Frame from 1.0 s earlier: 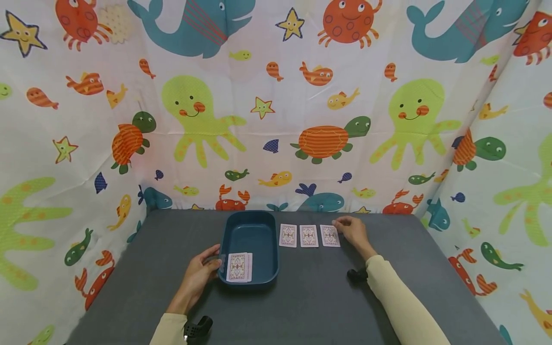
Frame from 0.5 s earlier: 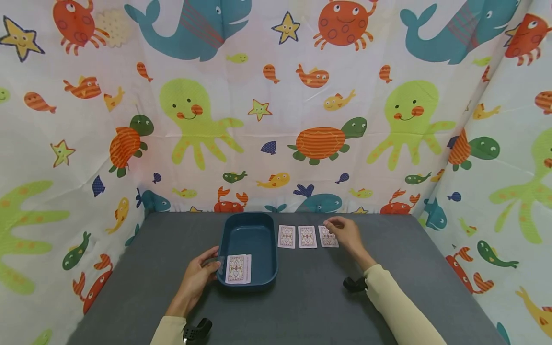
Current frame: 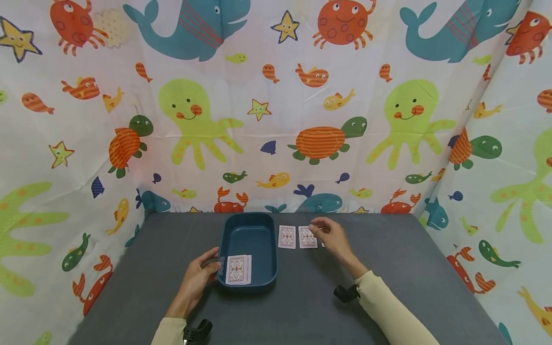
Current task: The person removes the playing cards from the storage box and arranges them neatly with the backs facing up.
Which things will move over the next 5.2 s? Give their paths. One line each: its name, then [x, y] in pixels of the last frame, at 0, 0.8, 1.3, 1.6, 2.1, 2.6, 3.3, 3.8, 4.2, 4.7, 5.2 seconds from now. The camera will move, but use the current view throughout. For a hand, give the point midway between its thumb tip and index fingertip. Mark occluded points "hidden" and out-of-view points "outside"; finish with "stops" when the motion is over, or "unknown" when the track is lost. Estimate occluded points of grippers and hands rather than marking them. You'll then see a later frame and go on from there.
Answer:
right hand: [313, 224] [291, 227] [275, 229] [267, 231] [252, 238] [242, 245] [240, 250] [242, 256] [243, 260] [243, 257] [243, 250]

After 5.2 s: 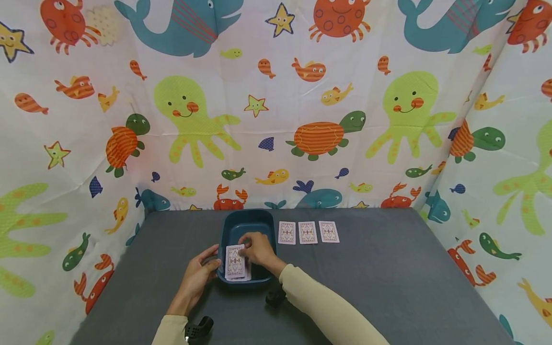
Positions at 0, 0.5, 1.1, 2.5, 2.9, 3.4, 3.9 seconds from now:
red-patterned playing card: [235, 261] [235, 254] [243, 246] [285, 250] [300, 248] [317, 248] [332, 245]
right hand: [243, 247] [243, 239] [251, 231] [291, 233] [305, 232] [323, 233] [337, 230]

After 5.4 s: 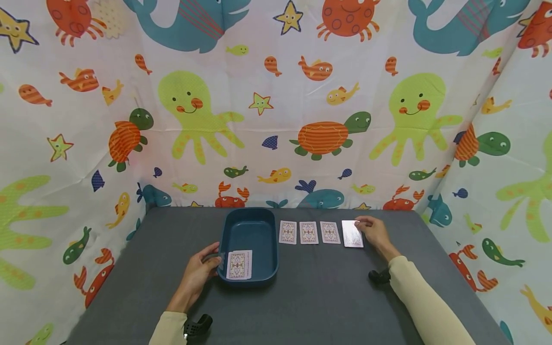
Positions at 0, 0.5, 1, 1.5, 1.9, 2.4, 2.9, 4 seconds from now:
right hand: [357, 220] [357, 220] [355, 222] [355, 221] [357, 218] [356, 218] [346, 220] [307, 228]

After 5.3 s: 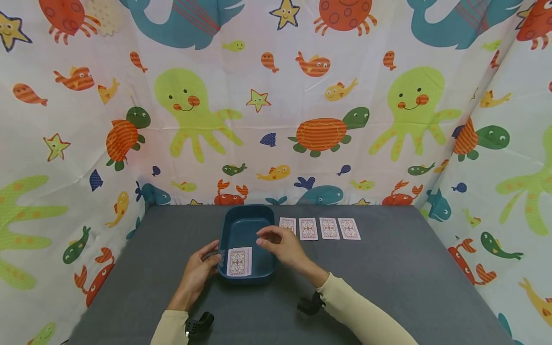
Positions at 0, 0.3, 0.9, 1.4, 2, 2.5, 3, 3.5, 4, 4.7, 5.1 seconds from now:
red-patterned playing card: [238, 262] [238, 262] [238, 262] [238, 262] [238, 262] [237, 262] [237, 257] [236, 254] [237, 248] [243, 246] [250, 248]
right hand: [260, 238] [253, 238] [244, 240] [241, 244] [243, 250] [245, 255] [244, 247] [244, 240] [246, 233] [252, 230] [258, 231]

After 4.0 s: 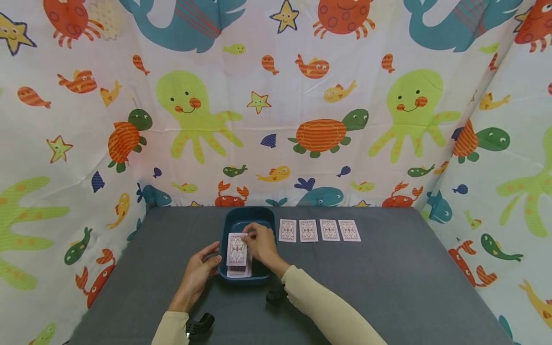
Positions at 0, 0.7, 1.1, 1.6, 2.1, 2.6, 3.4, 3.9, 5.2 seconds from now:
red-patterned playing card: [237, 249] [243, 247] [250, 249] [267, 248] [282, 246] [295, 250] [292, 255] stops
right hand: [246, 234] [252, 232] [258, 233] [275, 232] [290, 230] [302, 234] [299, 239] stops

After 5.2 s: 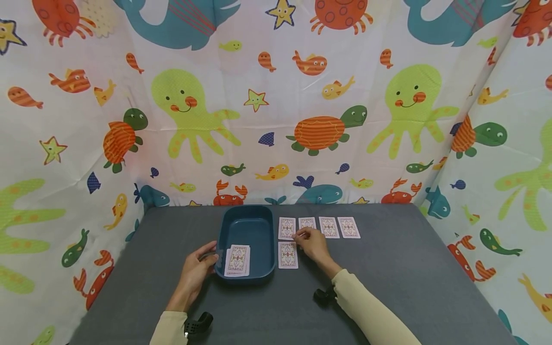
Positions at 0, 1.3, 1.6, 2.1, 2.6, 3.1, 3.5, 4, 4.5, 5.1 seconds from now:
right hand: [297, 235] [290, 217] [281, 218] [263, 226] [249, 232] [241, 236] [239, 237] [238, 238] [238, 244] [242, 249]

